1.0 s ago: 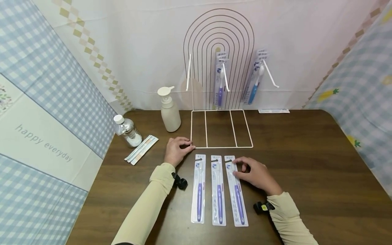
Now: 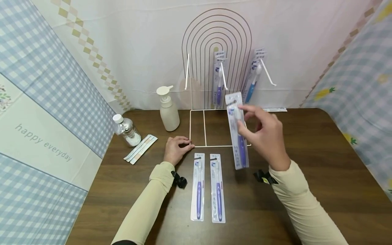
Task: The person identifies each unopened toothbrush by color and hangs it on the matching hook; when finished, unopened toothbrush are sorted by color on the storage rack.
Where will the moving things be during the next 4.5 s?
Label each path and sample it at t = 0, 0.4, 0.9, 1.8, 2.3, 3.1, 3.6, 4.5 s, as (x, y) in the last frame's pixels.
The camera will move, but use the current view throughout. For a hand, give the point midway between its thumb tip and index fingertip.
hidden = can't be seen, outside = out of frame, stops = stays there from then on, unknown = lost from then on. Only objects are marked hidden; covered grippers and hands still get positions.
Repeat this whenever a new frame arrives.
packaged purple toothbrush: (238, 131) (231, 119) (221, 103) (218, 87) (220, 83) stops
packaged purple toothbrush: (217, 188) (217, 188) (217, 188) (217, 188) (217, 188) (217, 188) (217, 187) (229, 137)
right hand: (240, 116) (234, 102) (226, 87) (224, 77) (231, 103) (219, 165) (218, 166) (232, 119)

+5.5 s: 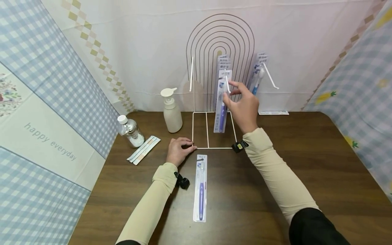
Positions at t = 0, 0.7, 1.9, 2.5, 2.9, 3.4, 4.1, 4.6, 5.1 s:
packaged purple toothbrush: (222, 101) (222, 94) (223, 88) (223, 88) (223, 88) (223, 88) (223, 88) hidden hidden
packaged purple toothbrush: (201, 188) (201, 188) (201, 187) (201, 188) (202, 189) (215, 163) (231, 123) (222, 106) (223, 100)
right hand: (228, 88) (228, 82) (205, 164) (204, 167) (205, 167) (219, 145) (236, 104) (228, 94) (228, 88)

